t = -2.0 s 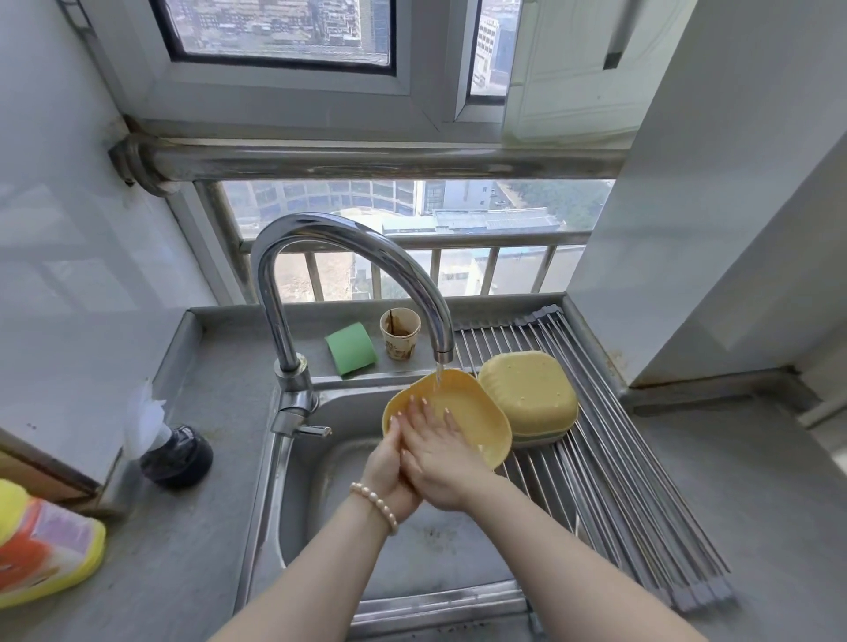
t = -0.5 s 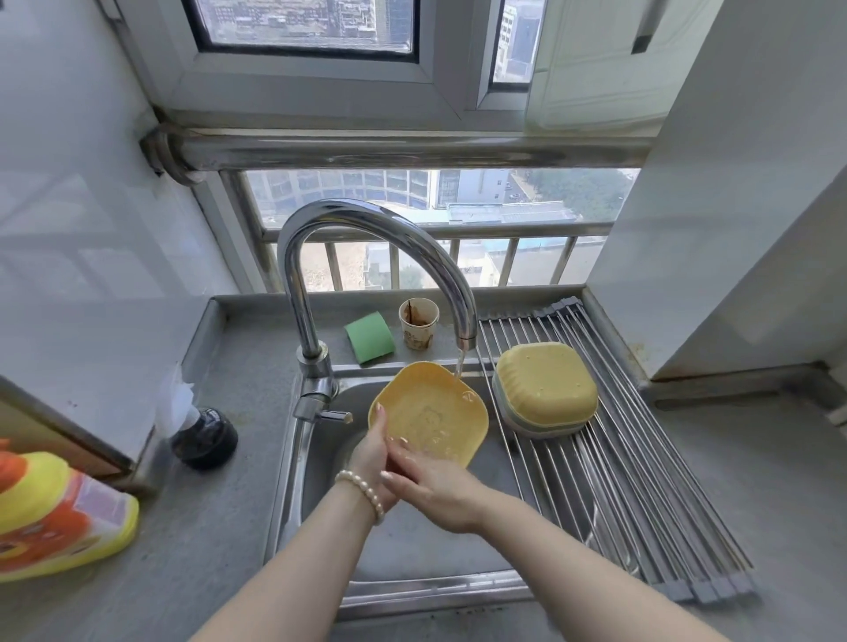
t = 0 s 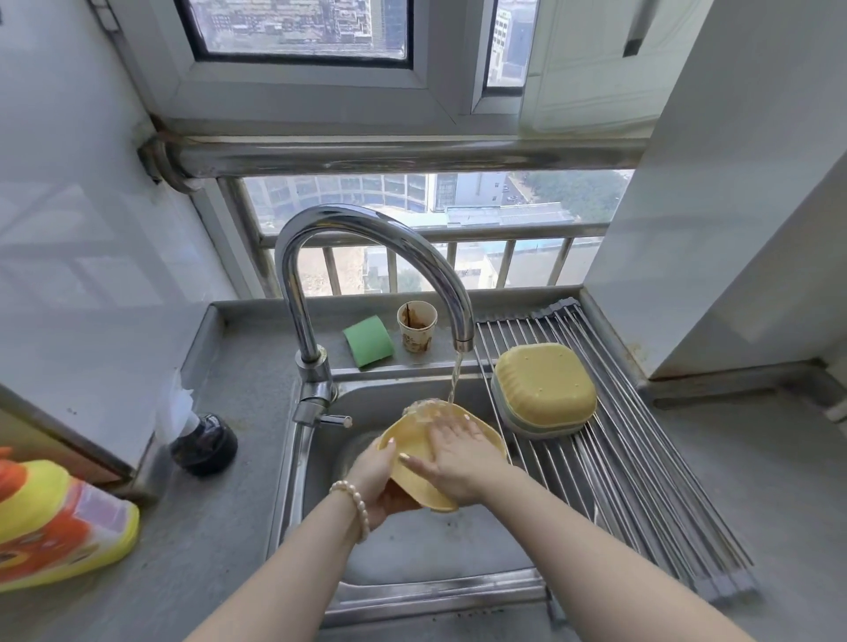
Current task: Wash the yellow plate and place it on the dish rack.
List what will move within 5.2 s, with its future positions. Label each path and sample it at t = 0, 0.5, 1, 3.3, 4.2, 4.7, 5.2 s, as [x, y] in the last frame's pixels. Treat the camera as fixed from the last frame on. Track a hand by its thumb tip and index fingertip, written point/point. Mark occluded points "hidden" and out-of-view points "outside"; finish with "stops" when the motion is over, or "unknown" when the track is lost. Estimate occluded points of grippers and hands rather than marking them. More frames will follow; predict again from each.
yellow square plate: [438, 454] [452, 425] [444, 402] [441, 420] [452, 430] [460, 445] [414, 407]
left hand: [395, 437]/[414, 438] [390, 415]/[431, 436] [471, 367]/[407, 364] [388, 403]/[395, 407] [489, 415]/[467, 377] [477, 385]/[444, 400] [376, 374]/[379, 419]
right hand: [402, 455]/[430, 416] [423, 473]/[423, 465] [480, 362]/[470, 377] [393, 424]/[401, 397] [486, 386]/[498, 374] [471, 365]/[468, 379] [397, 417]/[408, 397]

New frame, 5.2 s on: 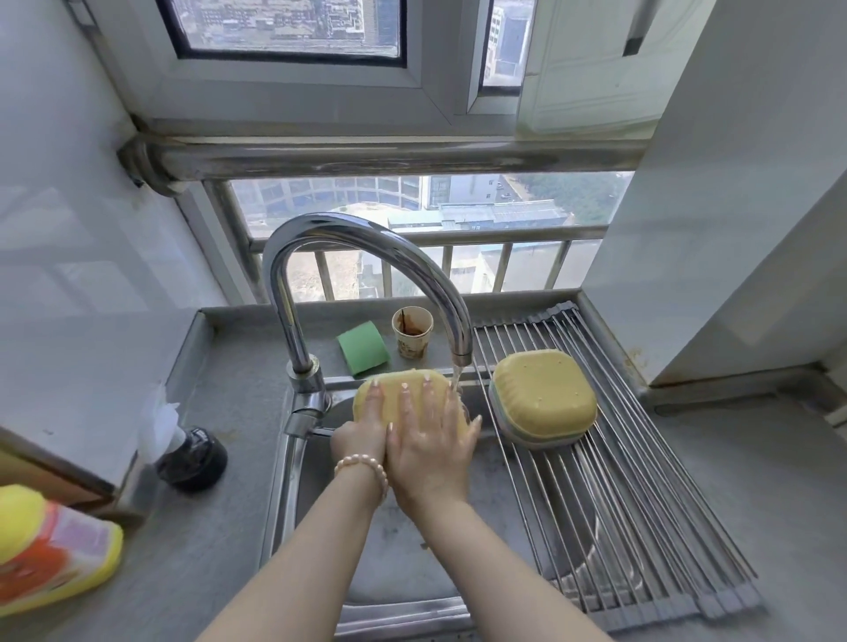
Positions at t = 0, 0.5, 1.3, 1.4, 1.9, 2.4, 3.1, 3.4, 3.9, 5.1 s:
yellow square plate: [410, 418] [429, 453] [447, 451] [449, 449] [440, 435] [459, 427] [445, 417] [454, 420] [427, 417] [412, 431]
left hand: [371, 384]/[374, 430] [369, 412]/[387, 447] [413, 388]/[415, 415] [403, 402]/[408, 412] [407, 448]/[424, 421] [413, 419]/[443, 406] [393, 396]/[440, 403] [388, 401]/[423, 394] [389, 395]/[426, 417] [397, 453]/[414, 440]
right hand: [393, 430]/[404, 408] [467, 393]/[456, 413] [475, 381]/[478, 428] [471, 381]/[486, 429] [423, 475]/[451, 482] [387, 443]/[422, 383] [388, 436]/[426, 386] [369, 423]/[406, 382] [386, 482]/[379, 467] [470, 468]/[452, 424]

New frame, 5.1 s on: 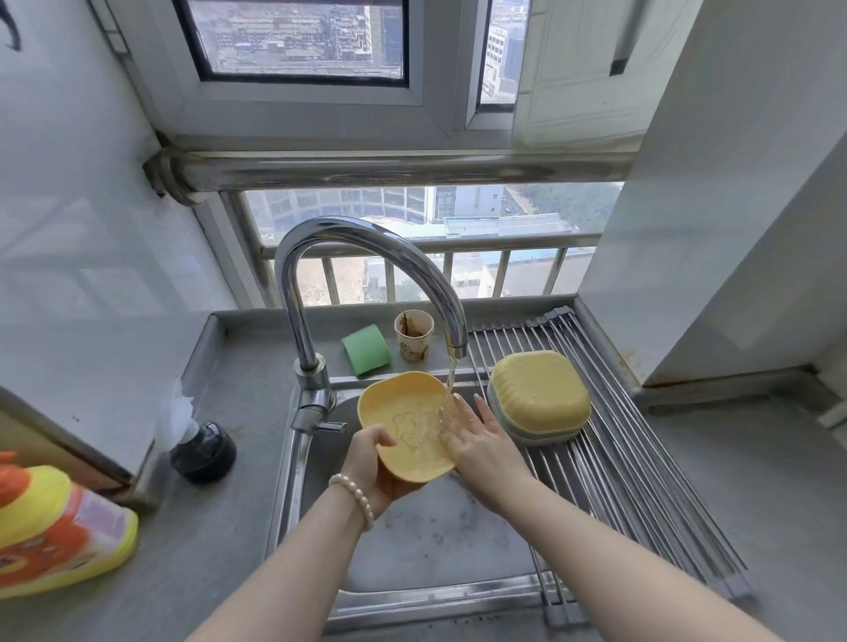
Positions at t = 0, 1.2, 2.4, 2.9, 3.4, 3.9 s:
yellow square plate: [412, 426] [422, 409] [417, 437] [442, 441] [447, 419] [425, 423]
left hand: [396, 444]/[413, 433] [415, 430]/[416, 423] [411, 409]/[402, 418] [403, 451]/[415, 448] [410, 421]/[423, 423] [380, 403]/[413, 417]
right hand: [468, 463]/[450, 421] [452, 502]/[442, 477] [445, 473]/[442, 473] [467, 468]/[461, 470] [423, 426]/[455, 382] [412, 454]/[415, 421]

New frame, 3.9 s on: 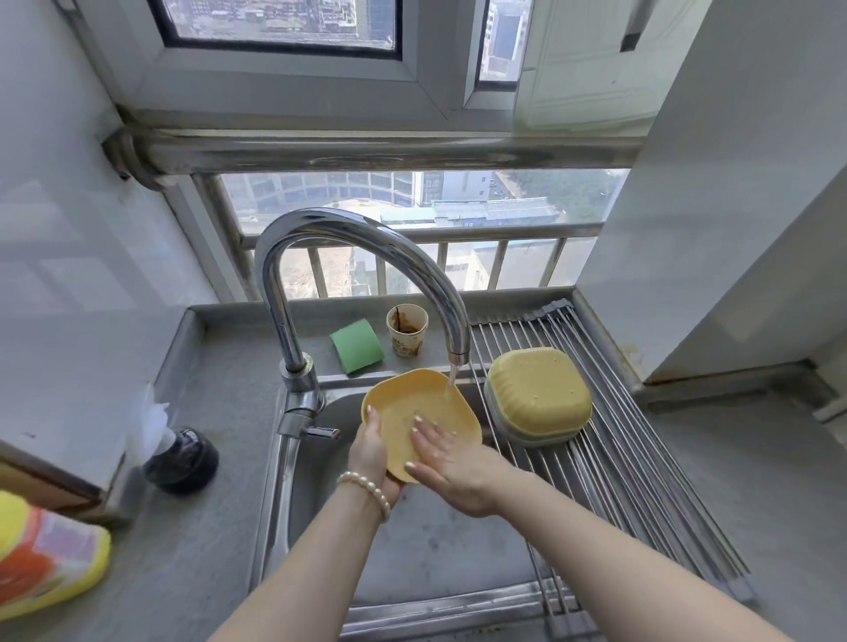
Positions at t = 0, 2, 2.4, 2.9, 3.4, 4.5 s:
yellow square plate: [421, 425] [418, 435] [422, 433] [416, 435] [432, 441] [447, 442]
left hand: [373, 406]/[408, 419] [375, 421]/[391, 436] [378, 418]/[419, 425] [379, 411]/[390, 428] [406, 387]/[392, 389] [423, 363]/[415, 380]
right hand: [408, 461]/[410, 424] [425, 475]/[438, 462] [392, 460]/[405, 418] [462, 516]/[445, 490] [447, 484]/[458, 476] [458, 374]/[453, 396]

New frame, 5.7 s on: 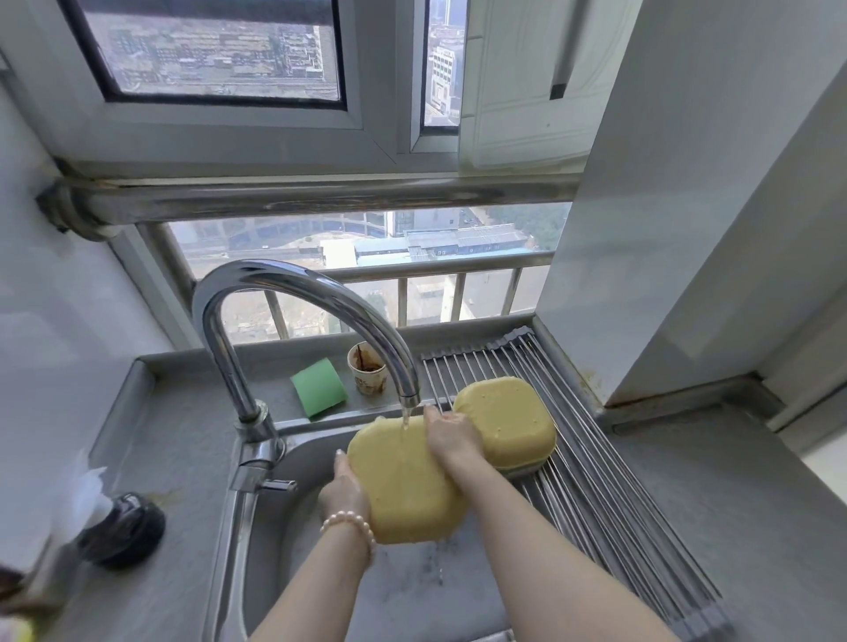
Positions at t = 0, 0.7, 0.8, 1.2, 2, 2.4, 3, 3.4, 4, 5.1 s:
yellow square plate: [406, 478] [393, 465] [390, 474] [405, 485] [407, 460] [385, 462] [400, 493] [391, 493] [407, 499] [380, 471]
left hand: [343, 446]/[359, 480] [336, 442]/[343, 454] [329, 459]/[338, 461] [377, 484]/[396, 493] [341, 451]/[374, 435] [334, 436]/[352, 446] [360, 485]/[370, 503] [340, 505]/[354, 459] [408, 482]/[385, 433] [331, 439]/[341, 437]
right hand: [432, 409]/[434, 429] [377, 445]/[401, 421] [411, 416]/[430, 428] [428, 433]/[450, 447] [340, 481]/[354, 429] [371, 513]/[389, 533] [449, 480]/[438, 424] [437, 470]/[435, 484] [444, 455]/[437, 455] [366, 546]/[377, 540]

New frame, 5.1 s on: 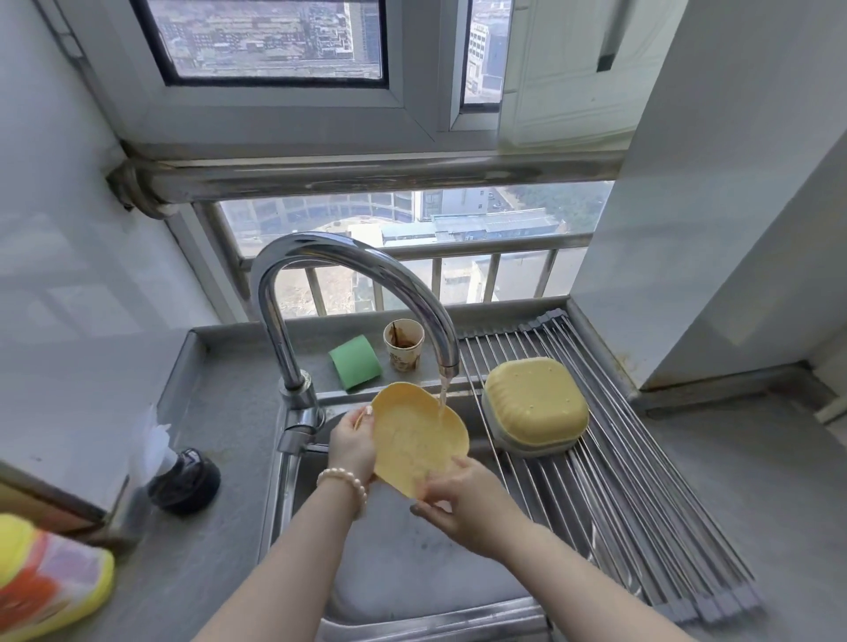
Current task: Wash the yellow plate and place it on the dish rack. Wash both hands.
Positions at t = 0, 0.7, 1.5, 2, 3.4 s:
yellow square plate: [417, 439] [437, 450] [447, 431] [415, 440] [539, 395]
left hand: [370, 408]/[379, 407] [392, 449]/[400, 457] [403, 396]/[436, 438] [388, 413]/[374, 440] [522, 392]/[496, 366]
right hand: [404, 506]/[413, 503] [479, 442]/[462, 394] [452, 408]/[469, 423] [401, 419]/[450, 383] [553, 365]/[580, 358]

